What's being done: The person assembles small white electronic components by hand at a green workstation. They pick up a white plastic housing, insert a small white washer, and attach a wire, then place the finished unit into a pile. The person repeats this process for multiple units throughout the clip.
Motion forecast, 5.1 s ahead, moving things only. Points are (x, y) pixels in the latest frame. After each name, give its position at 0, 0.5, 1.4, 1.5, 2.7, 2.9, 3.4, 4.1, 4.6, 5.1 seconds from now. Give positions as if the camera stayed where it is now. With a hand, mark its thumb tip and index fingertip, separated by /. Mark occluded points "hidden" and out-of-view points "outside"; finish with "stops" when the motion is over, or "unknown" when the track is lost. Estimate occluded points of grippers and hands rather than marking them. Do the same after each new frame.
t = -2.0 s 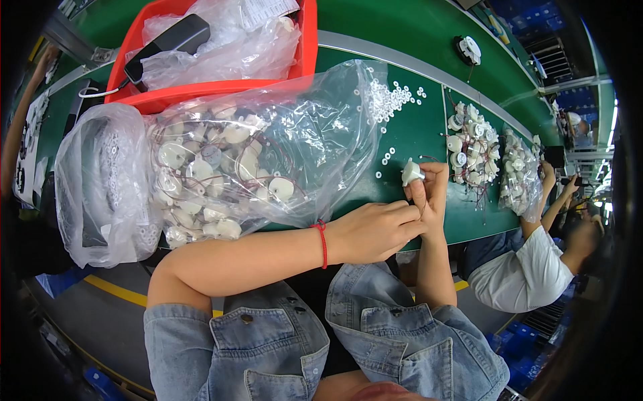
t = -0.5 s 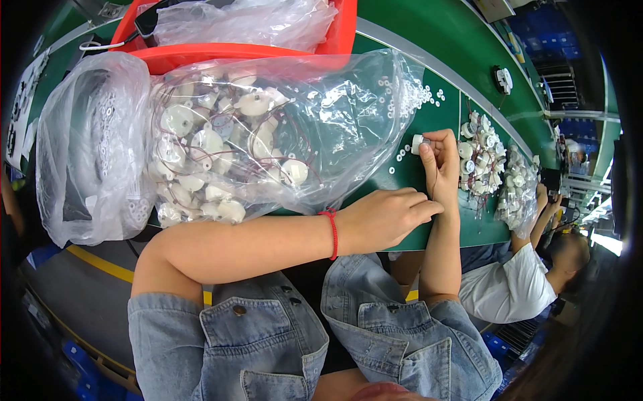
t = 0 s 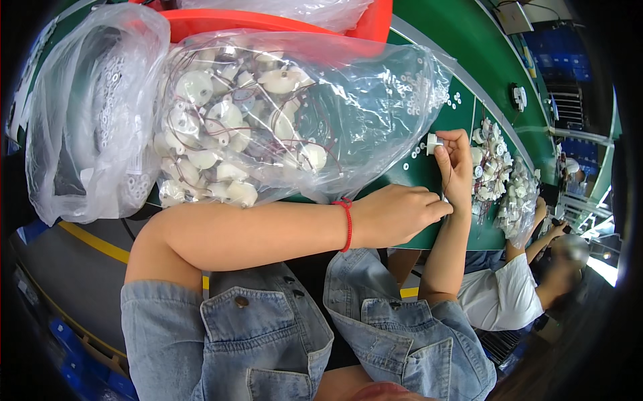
small white motor with wires: (435, 144) (434, 144) (438, 145) (438, 144) (433, 144) (434, 146) (426, 145) (506, 171) hidden hidden
left hand: (428, 222)/(444, 210) (421, 225)/(441, 215) (420, 227)/(436, 217) (420, 227)/(436, 217) (419, 229)/(432, 221) (419, 231)/(431, 223) (414, 232)/(429, 225) (411, 229)/(425, 222) (403, 230)/(408, 225) (401, 244)/(407, 240)
right hand: (434, 145)/(438, 136) (433, 144)/(439, 137) (435, 149)/(442, 142) (435, 149)/(442, 142) (429, 148)/(437, 141) (425, 149)/(436, 141) (417, 147)/(430, 142) (503, 173)/(512, 166) (450, 159)/(450, 142) (316, 178)/(299, 132)

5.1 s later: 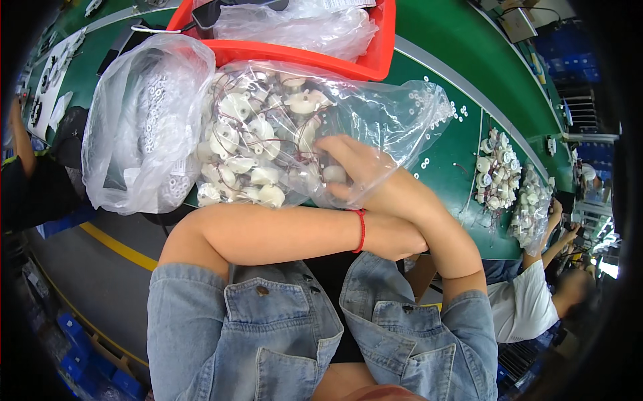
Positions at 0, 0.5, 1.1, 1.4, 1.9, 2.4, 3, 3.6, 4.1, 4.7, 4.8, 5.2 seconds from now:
small white motor with wires: (334, 175) (457, 204) (464, 207) (456, 202) (462, 189) (451, 170) (440, 158) (434, 162) stops
left hand: (414, 249)/(420, 246) (425, 227)/(424, 224) (445, 219)/(463, 182) (448, 198)/(453, 191) (444, 199)/(448, 199) (430, 236)/(439, 230) (431, 224)/(436, 216) (429, 227)/(432, 221) (431, 227)/(430, 222) (430, 229)/(429, 224) (429, 229)/(429, 224) (423, 232)/(424, 228)
right hand: (334, 187)/(319, 146) (441, 210)/(459, 173) (469, 214)/(463, 191) (441, 213)/(451, 184) (454, 193)/(455, 173) (450, 166)/(452, 161) (441, 156)/(443, 151) (438, 157)/(441, 155) (439, 153)/(441, 156) (433, 157)/(443, 157) (430, 158)/(443, 156) (422, 162)/(436, 158)

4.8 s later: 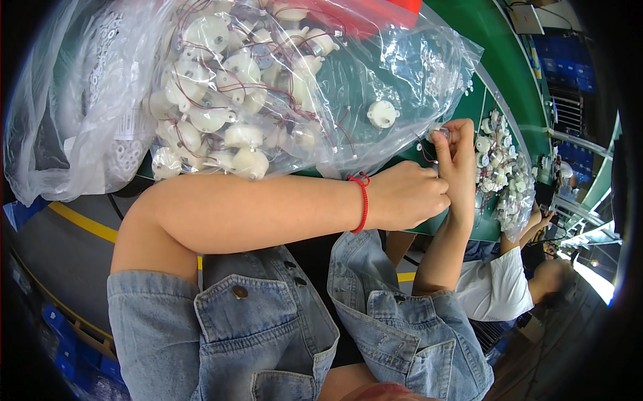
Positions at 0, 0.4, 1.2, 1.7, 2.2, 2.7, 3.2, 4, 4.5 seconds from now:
left hand: (426, 207)/(426, 202) (419, 211)/(419, 205) (428, 204)/(430, 200) (429, 204)/(432, 198) (418, 215)/(415, 212) (417, 213)/(418, 209) (416, 218)/(415, 213) (419, 213)/(419, 208) (432, 208)/(428, 202)
right hand: (433, 130)/(446, 130) (425, 133)/(440, 131) (454, 134)/(449, 133) (446, 122)/(446, 127) (437, 138)/(438, 144) (438, 135)/(440, 142) (429, 140)/(442, 140) (448, 141)/(444, 143) (458, 133)/(448, 131)

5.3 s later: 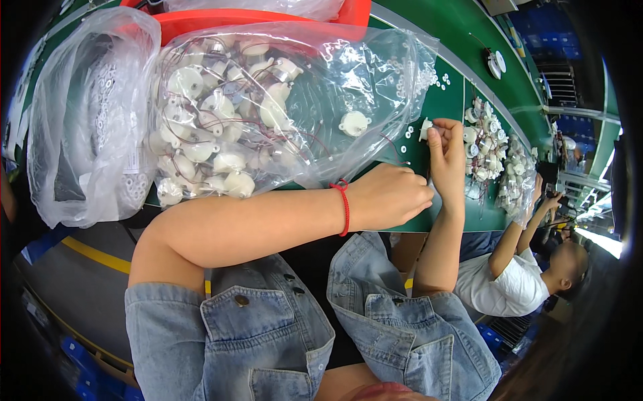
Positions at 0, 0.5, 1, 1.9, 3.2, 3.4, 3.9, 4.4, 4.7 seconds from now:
small white motor with wires: (428, 129) (426, 128) (424, 126) (421, 129) (515, 158) hidden hidden hidden hidden
small white motor with wires: (354, 123) (354, 123) (354, 123) (354, 123) (354, 123) (354, 123) (354, 123) (406, 142) (469, 131)
left hand: (424, 205)/(412, 201) (423, 206)/(410, 203) (422, 205)/(409, 202) (420, 211)/(408, 208) (413, 204)/(432, 192) (410, 206)/(420, 198) (414, 209)/(416, 200) (408, 211)/(411, 204) (400, 214)/(403, 208)
right hand: (429, 128)/(432, 123) (429, 125)/(427, 122) (425, 123)/(426, 120) (412, 128)/(424, 123) (514, 144)/(513, 148) (500, 138)/(506, 140) (368, 136)/(374, 114) (390, 159)/(398, 123) (464, 128)/(460, 108)

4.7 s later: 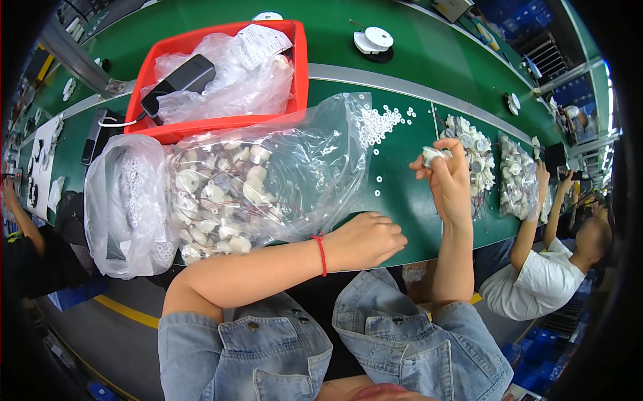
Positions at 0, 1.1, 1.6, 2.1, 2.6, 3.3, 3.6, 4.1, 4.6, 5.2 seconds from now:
small white motor with wires: (434, 157) (392, 146) (388, 144) (412, 136) (404, 148) (384, 140) (384, 142) (384, 145) (380, 148) (373, 148)
right hand: (431, 156)/(425, 137) (395, 144)/(396, 137) (394, 145)/(392, 135) (429, 131)/(414, 130) (414, 143)/(407, 136) (387, 141)/(386, 130) (388, 139)/(386, 130) (386, 139)/(385, 132) (383, 144)/(386, 132) (376, 146)/(380, 133)

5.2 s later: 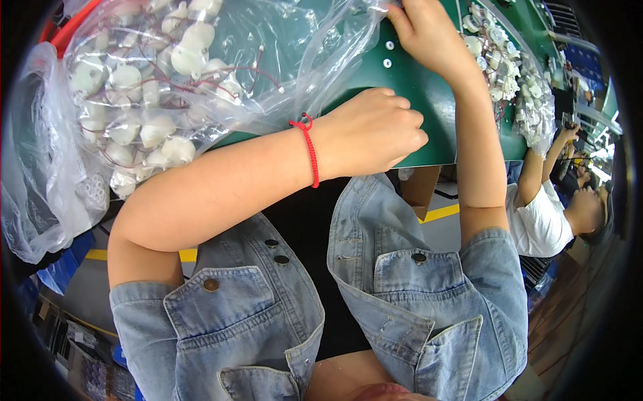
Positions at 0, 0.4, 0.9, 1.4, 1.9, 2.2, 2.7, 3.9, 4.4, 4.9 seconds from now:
small white motor with wires: (384, 5) (430, 29) (458, 72) (447, 100) (448, 139) (441, 139) (471, 105) hidden hidden hidden
small white motor with wires: (202, 10) (202, 10) (202, 10) (202, 10) hidden hidden hidden (206, 6) outside (469, 73)
left hand: (403, 144)/(399, 141) (429, 124)/(432, 117) (432, 122)/(445, 119) (441, 130)/(451, 61) (426, 158)/(463, 109) (427, 162)/(452, 115) (420, 147)/(453, 80) (408, 148)/(409, 142) (412, 148)/(409, 144) (405, 149)/(409, 145)
right hand: (385, 5)/outside (452, 21)/(432, 22) (478, 58)/(454, 64) (479, 90)/(444, 81) (452, 153)/(453, 124) (440, 152)/(443, 128) (492, 107)/(484, 90) (236, 22)/(198, 2) (363, 30)/outside (477, 84)/(467, 59)

